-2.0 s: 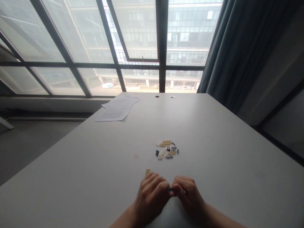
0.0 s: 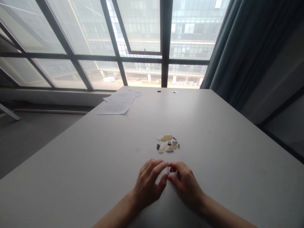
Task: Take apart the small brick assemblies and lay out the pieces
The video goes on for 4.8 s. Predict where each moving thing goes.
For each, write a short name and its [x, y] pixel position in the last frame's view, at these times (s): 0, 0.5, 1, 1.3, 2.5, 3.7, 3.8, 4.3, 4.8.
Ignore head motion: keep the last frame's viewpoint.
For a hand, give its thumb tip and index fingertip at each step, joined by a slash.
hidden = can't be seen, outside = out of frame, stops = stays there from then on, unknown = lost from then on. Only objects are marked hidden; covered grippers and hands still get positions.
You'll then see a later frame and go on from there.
grey brick strip: [168, 170] [167, 174] [158, 171] [152, 168] [153, 165] stops
white brick plate: [164, 146] [164, 146] [164, 146] [164, 146] [164, 146] [164, 146] [164, 146] [165, 145] [171, 153]
left hand: [164, 174]/[168, 165] [147, 182]/[145, 154] [148, 174]/[149, 162] [148, 171]/[149, 164] [148, 164]/[148, 159] [158, 134]/[160, 135] [159, 136]/[161, 136] [165, 145]/[163, 146] [167, 145]/[167, 146]
right hand: [169, 175]/[167, 168] [170, 181]/[165, 166] [160, 177]/[157, 166] [153, 173]/[152, 164] [181, 170]/[178, 166] [181, 166]/[178, 166] stops

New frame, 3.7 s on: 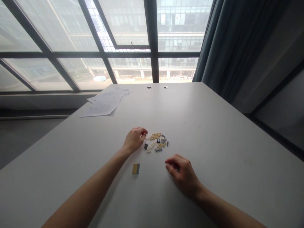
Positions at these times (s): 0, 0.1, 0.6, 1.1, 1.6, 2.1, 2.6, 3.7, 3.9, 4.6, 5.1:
white brick plate: [152, 146] [152, 146] [153, 145] [158, 153] [164, 166] [164, 172] [162, 175] [163, 172] [163, 171] [166, 170] [165, 168]
left hand: [145, 134]/[148, 135] [146, 136]/[149, 136] [153, 145]/[151, 146] [155, 145]/[155, 145] [160, 168]/[163, 171] [158, 175]/[161, 173] [157, 174]/[159, 178] [159, 177]/[161, 181] [160, 180]/[164, 175] [160, 185]/[162, 186] [160, 181]/[163, 176]
right hand: [168, 166]/[165, 166] [167, 166]/[165, 166] [168, 166]/[165, 167] [167, 166]/[165, 167] [169, 171]/[165, 173] [167, 173]/[167, 178] [165, 178]/[165, 179] [166, 179]/[160, 176] [167, 175]/[163, 170] [168, 176]/[165, 167] [168, 173]/[164, 166]

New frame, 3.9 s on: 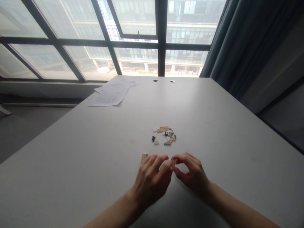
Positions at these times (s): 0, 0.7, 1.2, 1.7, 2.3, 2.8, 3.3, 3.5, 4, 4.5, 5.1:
left hand: [169, 169]/[174, 165] [168, 175]/[169, 176] [168, 171]/[170, 167] [169, 171]/[171, 165] [163, 152]/[163, 149] [156, 129]/[155, 130] [157, 130]/[156, 129] [162, 134]/[166, 133] [168, 138]/[167, 137] [164, 138]/[167, 138] [172, 147]/[176, 144]
right hand: [176, 165]/[173, 161] [175, 167]/[172, 159] [175, 164]/[171, 157] [173, 163]/[170, 157] [173, 162]/[171, 154] [174, 161]/[171, 154] [174, 161]/[171, 155] [174, 160]/[171, 155] [174, 161]/[171, 156] [174, 161]/[171, 156] [175, 159]/[173, 155]

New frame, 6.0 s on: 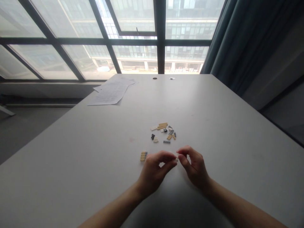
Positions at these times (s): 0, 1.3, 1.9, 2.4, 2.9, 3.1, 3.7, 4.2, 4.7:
white brick strip: [177, 158] [175, 157] [171, 160] [169, 156] [172, 157] [168, 157] [171, 157] [176, 157] [176, 156]
left hand: [176, 162]/[176, 160] [175, 161]/[174, 165] [171, 157]/[172, 157] [167, 155]/[169, 159] [173, 158]/[171, 159] [169, 155]/[168, 155] [169, 156]/[167, 156] [172, 162]/[174, 160] [171, 162]/[171, 155]
right hand: [180, 155]/[179, 156] [179, 158]/[176, 159] [172, 165]/[175, 166] [174, 160]/[176, 162] [172, 164]/[173, 157] [172, 163]/[173, 158] [176, 159]/[177, 154] [178, 156]/[177, 157] [178, 155]/[176, 154]

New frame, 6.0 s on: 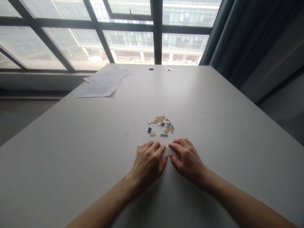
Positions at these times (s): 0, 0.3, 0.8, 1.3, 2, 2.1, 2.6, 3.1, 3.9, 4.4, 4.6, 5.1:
white brick plate: [168, 151] [168, 152] [167, 152] [167, 151] [161, 155] stops
white brick strip: [171, 151] [171, 152] [170, 152] [170, 151] [168, 154] [167, 154] [165, 156] [163, 154] [163, 156] [163, 156] [163, 156] hidden
left hand: [166, 156]/[166, 151] [167, 155]/[167, 151] [156, 141]/[156, 137] [140, 157]/[140, 143] [150, 169]/[153, 160] [152, 172]/[156, 164] [156, 176]/[160, 167] [156, 176]/[159, 170] [156, 176]/[160, 171] [156, 176]/[160, 171] [154, 173]/[158, 169] [153, 170]/[156, 168]
right hand: [172, 154]/[168, 147] [172, 154]/[168, 149] [170, 157]/[167, 144] [170, 157]/[167, 146] [165, 156]/[157, 155] [166, 157]/[156, 159] [165, 160]/[165, 155] [166, 158]/[160, 153] [165, 158]/[157, 153] [163, 160]/[157, 152] [162, 160]/[157, 151] [162, 156]/[157, 150]

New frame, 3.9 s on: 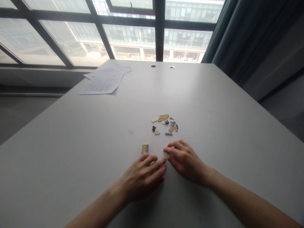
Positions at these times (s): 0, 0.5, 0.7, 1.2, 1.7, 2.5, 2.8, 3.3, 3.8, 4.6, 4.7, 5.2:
grey brick strip: [169, 134] [169, 134] [169, 134] [169, 134] [169, 134] [169, 136] [173, 137] [177, 137] [176, 137] [177, 136] [177, 137] [177, 140]
small grey brick assembly: [173, 124] [173, 124] [173, 124] [173, 124] [173, 124] [173, 124] [173, 124] [173, 124] [173, 124] [171, 138] [171, 140] [169, 155]
left hand: [163, 175]/[166, 170] [163, 175]/[167, 170] [160, 172]/[165, 168] [159, 169]/[163, 167] [158, 168]/[162, 166] [155, 165]/[159, 164] [155, 165]/[159, 164] [157, 140]/[159, 134] [164, 130]/[165, 126] [172, 124]/[172, 125] [173, 124]/[173, 125] [164, 153]/[165, 157]
right hand: [170, 157]/[163, 152] [169, 159]/[163, 151] [168, 159]/[163, 150] [167, 155]/[163, 149] [167, 156]/[162, 149] [170, 136]/[169, 137] [176, 137]/[174, 139] [180, 137]/[176, 133] [179, 137]/[176, 135] [178, 138]/[176, 135] [178, 138]/[176, 136] [172, 148]/[174, 156]

